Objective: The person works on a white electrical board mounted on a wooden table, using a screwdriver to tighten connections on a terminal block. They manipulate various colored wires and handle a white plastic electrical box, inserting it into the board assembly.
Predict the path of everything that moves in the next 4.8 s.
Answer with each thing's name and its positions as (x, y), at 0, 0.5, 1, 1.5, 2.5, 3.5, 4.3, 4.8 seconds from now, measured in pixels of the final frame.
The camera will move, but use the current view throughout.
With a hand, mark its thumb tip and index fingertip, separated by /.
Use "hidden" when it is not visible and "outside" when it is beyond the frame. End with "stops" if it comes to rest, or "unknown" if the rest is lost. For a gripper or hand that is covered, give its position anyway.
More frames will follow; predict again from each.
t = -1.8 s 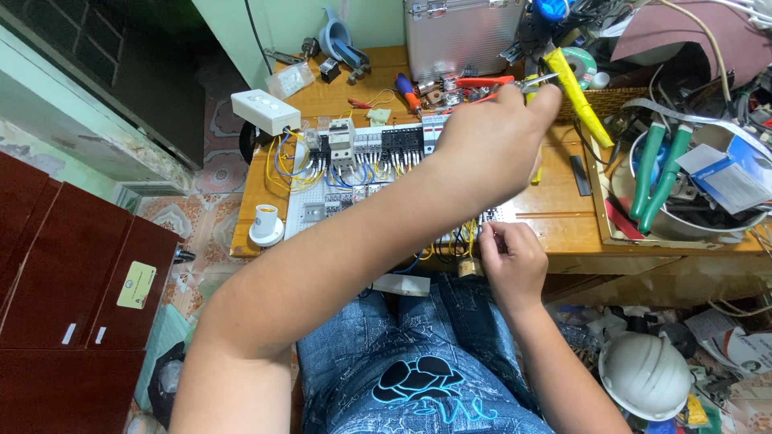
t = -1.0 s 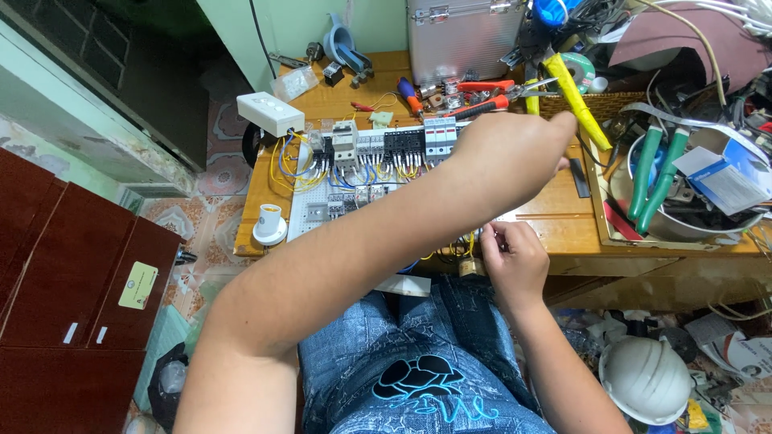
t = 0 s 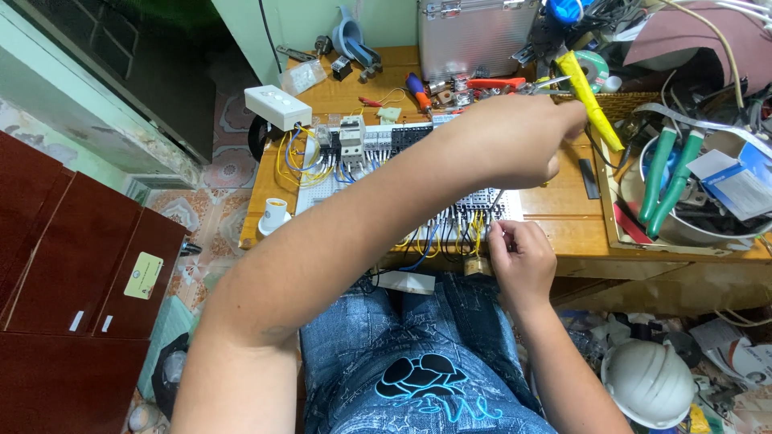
large orange and blue screwdriver: (501, 195) (500, 194) (502, 189) (503, 183) (354, 336) (346, 336) (353, 342) (353, 342)
short red wire: (509, 241) (507, 241) (509, 241) (509, 255) (513, 221) (460, 232) (466, 237) (460, 237)
left hand: (548, 157)/(564, 139) (549, 159)/(576, 147) (548, 172)/(566, 160) (527, 205)/(524, 158) (338, 331)/(336, 301) (338, 334)/(333, 307) (344, 344)/(338, 316) (346, 342)/(340, 314)
right hand: (495, 226)/(495, 226) (494, 226)/(495, 226) (492, 228)/(494, 226) (517, 272)/(513, 245) (544, 205)/(541, 203) (449, 220)/(454, 228) (455, 232)/(461, 232) (453, 223)/(459, 237)

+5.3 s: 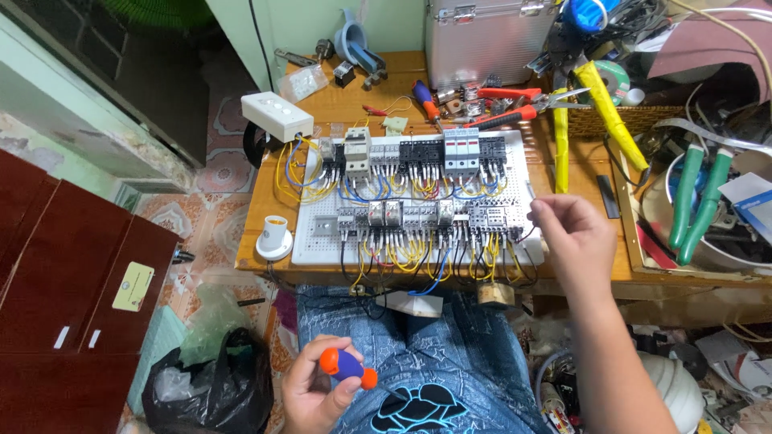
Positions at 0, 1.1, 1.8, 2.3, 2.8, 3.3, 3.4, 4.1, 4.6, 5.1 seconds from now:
large orange and blue screwdriver: (365, 377) (364, 312) (395, 318) (414, 316) (439, 314) (411, 343) (403, 349) (386, 380) (406, 342) (527, 203)
short red wire: (526, 235) (535, 224) (541, 242) (546, 234) (530, 265) (516, 267) stops
left hand: (356, 378)/(350, 346) (350, 319)/(339, 283) (382, 321)/(371, 281) (382, 310)/(388, 282) (427, 324)/(416, 283) (399, 348)/(386, 316) (390, 355)/(379, 321) (373, 387)/(365, 349) (387, 362)/(359, 311) (530, 208)/(530, 159)
right hand: (535, 206)/(535, 205) (533, 210)/(535, 189) (538, 231)/(540, 222) (545, 221)/(542, 215) (531, 271)/(540, 257) (522, 266)/(529, 260) (521, 265)/(529, 261) (512, 252)/(518, 262) (517, 253)/(517, 261) (520, 258)/(521, 263)

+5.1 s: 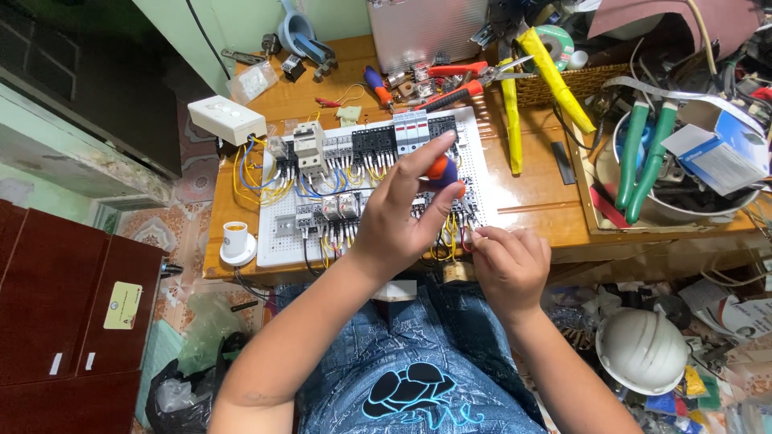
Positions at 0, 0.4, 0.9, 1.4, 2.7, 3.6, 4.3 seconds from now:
large orange and blue screwdriver: (451, 183) (484, 179) hidden hidden hidden hidden hidden
left hand: (458, 188)/(446, 138) (498, 181)/(525, 135) (523, 183)/(554, 94) (513, 156)/(511, 141) (507, 168)/(536, 105) (521, 163)/(514, 144) (524, 155)/(504, 139)

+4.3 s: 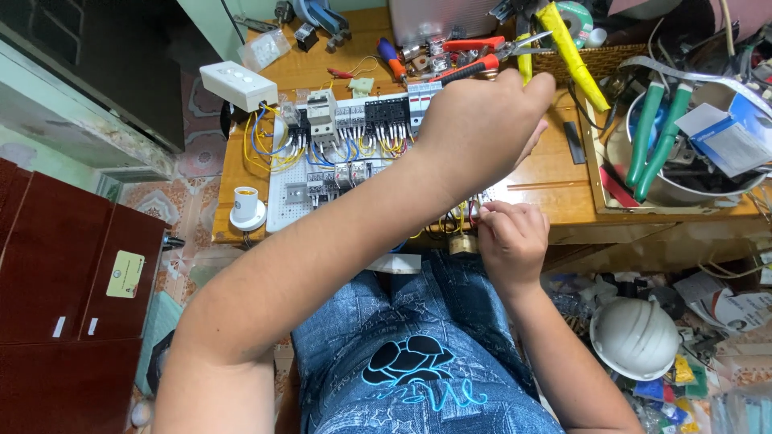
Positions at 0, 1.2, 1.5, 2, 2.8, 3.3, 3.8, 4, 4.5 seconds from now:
left hand: (543, 121)/(526, 103) (548, 122)/(578, 73) (550, 136)/(577, 81) (539, 143)/(565, 85) (544, 116)/(541, 101) (540, 128)/(556, 99) (536, 136)/(576, 109) (539, 135)/(557, 100) (546, 123)/(552, 98)

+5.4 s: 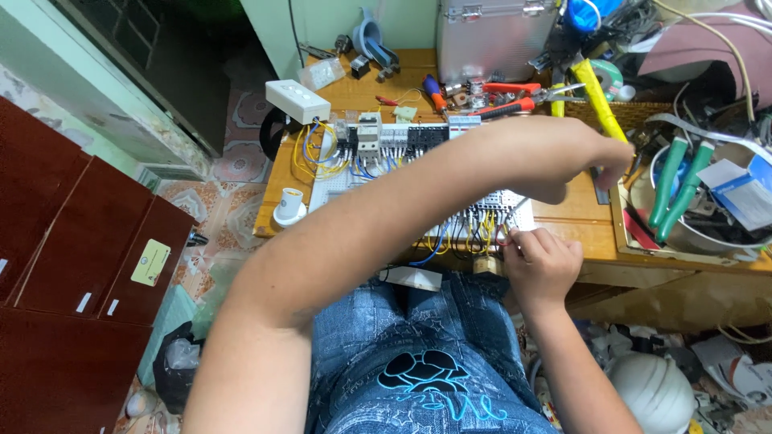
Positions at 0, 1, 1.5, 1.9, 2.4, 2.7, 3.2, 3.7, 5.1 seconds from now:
large orange and blue screwdriver: (521, 203) (526, 188) (546, 132) (293, 297) (313, 329) (289, 321) (334, 326) (363, 319) (457, 276)
white plastic socket box: (413, 278) (413, 278) (413, 278) (406, 280) (377, 326) (355, 300) (382, 311) (403, 296) (347, 251)
left hand: (544, 173)/(595, 182) (533, 169)/(572, 186) (554, 129)/(542, 111) (293, 268)/(289, 279) (339, 351)/(355, 297) (323, 324)/(333, 285) (348, 343)/(357, 314) (376, 329)/(379, 311) (434, 312)/(465, 317)
right hand: (512, 227)/(515, 243) (513, 225)/(514, 246) (527, 256)/(534, 243) (416, 312)/(430, 273) (420, 333)/(417, 311) (403, 321)/(410, 299) (396, 331)/(401, 294) (449, 270)/(450, 260) (479, 258)/(468, 244)

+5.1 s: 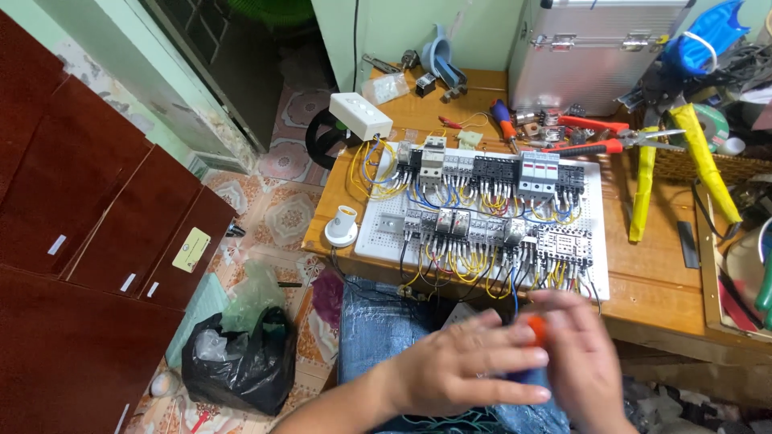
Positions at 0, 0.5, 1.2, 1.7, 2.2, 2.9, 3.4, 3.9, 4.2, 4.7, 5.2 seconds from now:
large orange and blue screwdriver: (533, 344) (651, 298) (635, 284) (634, 292) stops
left hand: (502, 380)/(540, 393) (399, 248)/(398, 248) (393, 256)/(396, 258) (409, 252)/(405, 256) (414, 267)/(411, 267) (415, 273)/(409, 278) (425, 256)/(419, 256) (426, 257)/(423, 267) (426, 258)/(424, 268) (438, 257)/(433, 259) (438, 258)/(436, 260)
right hand: (552, 318)/(537, 298) (635, 286)/(641, 283) (621, 276)/(638, 261) (451, 297)/(451, 290) (440, 283)/(444, 285) (440, 287)/(443, 288) (476, 284)/(475, 278) (510, 297)/(512, 289) (476, 300)/(480, 289) (465, 277)/(462, 278) (462, 279)/(461, 279)

